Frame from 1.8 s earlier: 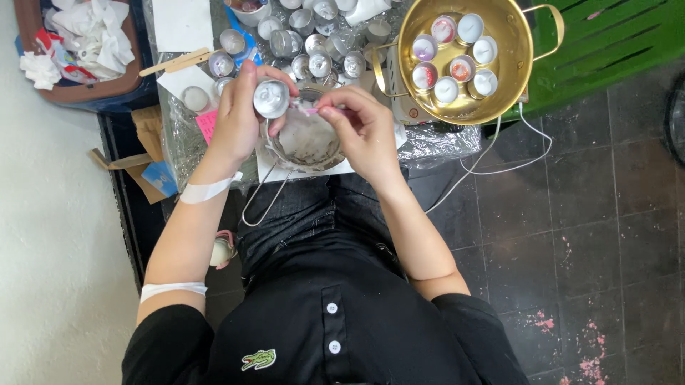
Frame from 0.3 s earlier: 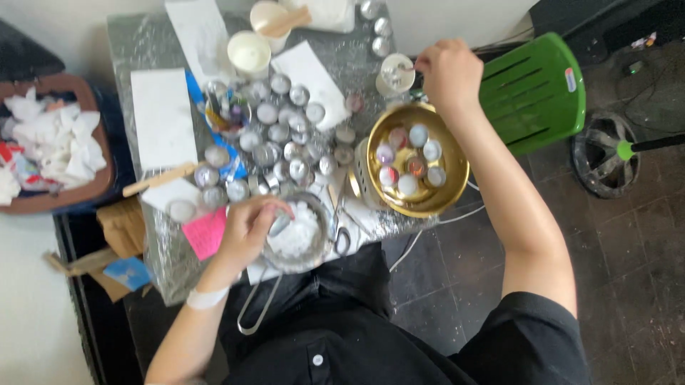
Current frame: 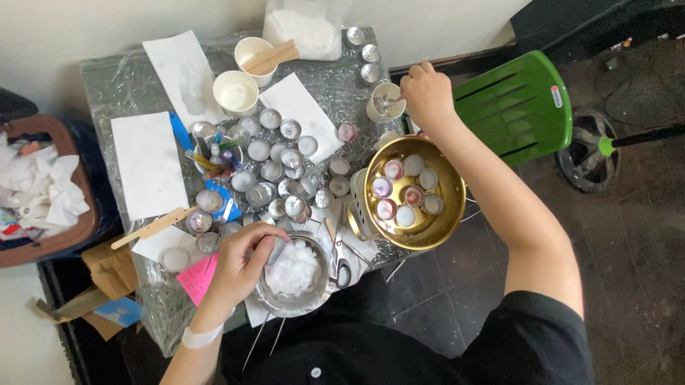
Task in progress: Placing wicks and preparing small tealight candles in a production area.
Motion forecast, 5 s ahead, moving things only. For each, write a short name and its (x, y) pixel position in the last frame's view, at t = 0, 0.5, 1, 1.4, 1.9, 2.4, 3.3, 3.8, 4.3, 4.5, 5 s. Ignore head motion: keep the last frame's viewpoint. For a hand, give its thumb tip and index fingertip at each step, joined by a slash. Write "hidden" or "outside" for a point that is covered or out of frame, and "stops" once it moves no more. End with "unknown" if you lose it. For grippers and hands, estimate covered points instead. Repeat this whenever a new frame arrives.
small aluminum tealight cup: (275, 249) (271, 236) (265, 236) (263, 238) (278, 270) (283, 282) (284, 290) (285, 283) (285, 277) (276, 278) (264, 280)
pink tweezers: (397, 99) (395, 97) (405, 90) (325, 242) (291, 279) (293, 289) (298, 296) (293, 280) (292, 283) (282, 280) (272, 282)
left hand: (272, 237)/(283, 239) (272, 227)/(281, 226) (261, 225)/(276, 225) (242, 210)/(278, 227) (258, 252)/(290, 256) (264, 261)/(296, 261) (265, 272)/(297, 265) (273, 270)/(287, 260) (272, 268)/(281, 256) (262, 273)/(277, 257) (240, 279)/(261, 252)
right hand: (405, 95)/(408, 92) (413, 96)/(399, 97) (418, 88)/(411, 85) (339, 245)/(336, 238) (306, 278)/(300, 279) (307, 290)/(298, 292) (323, 297)/(313, 296) (324, 289)/(305, 279) (310, 290)/(303, 282) (298, 289)/(291, 283) (284, 288)/(280, 285)

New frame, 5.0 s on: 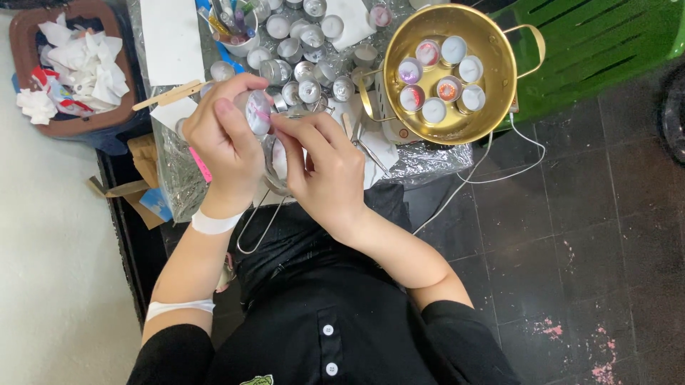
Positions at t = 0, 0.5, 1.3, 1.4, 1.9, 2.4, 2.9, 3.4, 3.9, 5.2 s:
small aluminum tealight cup: (258, 112) (253, 114) (268, 118) (268, 117) (269, 117) (274, 115) (284, 117) hidden hidden (278, 133)
pink tweezers: (267, 117) (261, 115) (281, 119) (280, 119) (278, 120) (279, 114) (293, 106) (306, 129) (315, 136) (286, 135)
left hand: (225, 93)/(258, 82) (215, 90)/(259, 86) (241, 86)/(278, 90) (241, 85)/(281, 92) (247, 80)/(290, 97) (256, 79)/(292, 103) (274, 90)/(289, 101) (295, 110)/(295, 105) (302, 127)/(302, 119) (253, 103)/(295, 115)
right hand: (282, 131)/(275, 118) (283, 128)/(274, 112) (302, 125)/(287, 113) (304, 125)/(287, 112) (308, 126)/(288, 115) (307, 122)/(288, 111) (320, 123)/(301, 109) (316, 142)/(309, 131) (320, 147)/(317, 136) (308, 148)/(294, 135)

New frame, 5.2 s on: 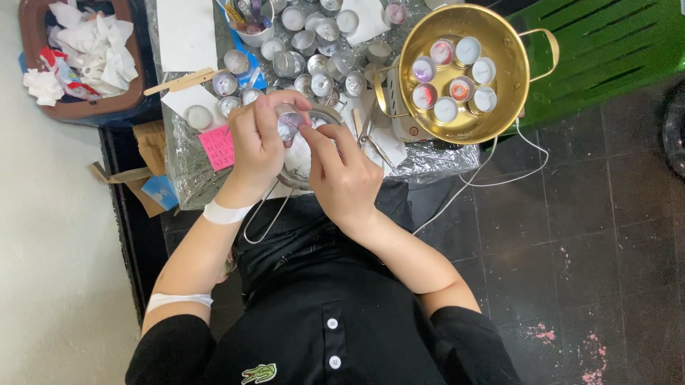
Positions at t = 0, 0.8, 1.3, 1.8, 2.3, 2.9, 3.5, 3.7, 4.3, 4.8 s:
small aluminum tealight cup: (289, 124) (291, 127) (297, 122) (296, 119) (300, 113) (299, 116) (291, 113) (295, 115) stops
pink tweezers: (296, 126) (301, 131) (316, 136) (321, 146) (291, 151) (293, 151) (304, 144) (293, 137) (280, 151) (300, 156)
left hand: (266, 92)/(306, 107) (273, 88)/(312, 116) (275, 84)/(312, 113) (273, 79)/(310, 104) (281, 87)/(316, 108) (281, 85)/(312, 103) (266, 78)/(306, 102) (273, 83)/(311, 106) stops
right hand: (318, 141)/(306, 126) (321, 136)/(313, 128) (323, 139)/(324, 129) (305, 135)/(308, 118) (298, 126)/(299, 115) (313, 133)/(308, 118) (294, 128)/(303, 112) (295, 127)/(298, 109) (308, 127)/(302, 104) (311, 129)/(305, 113)

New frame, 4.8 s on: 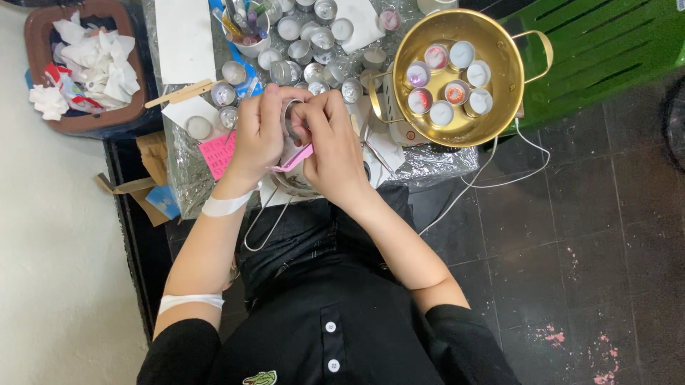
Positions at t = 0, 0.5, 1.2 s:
small aluminum tealight cup: (293, 120) (282, 115) (255, 118)
pink tweezers: (294, 159) (362, 118) (287, 3)
left hand: (272, 86)/(308, 100) (258, 76)/(303, 103) (229, 90)/(271, 108)
right hand: (305, 132)/(299, 117) (331, 113)/(328, 120) (264, 13)/outside

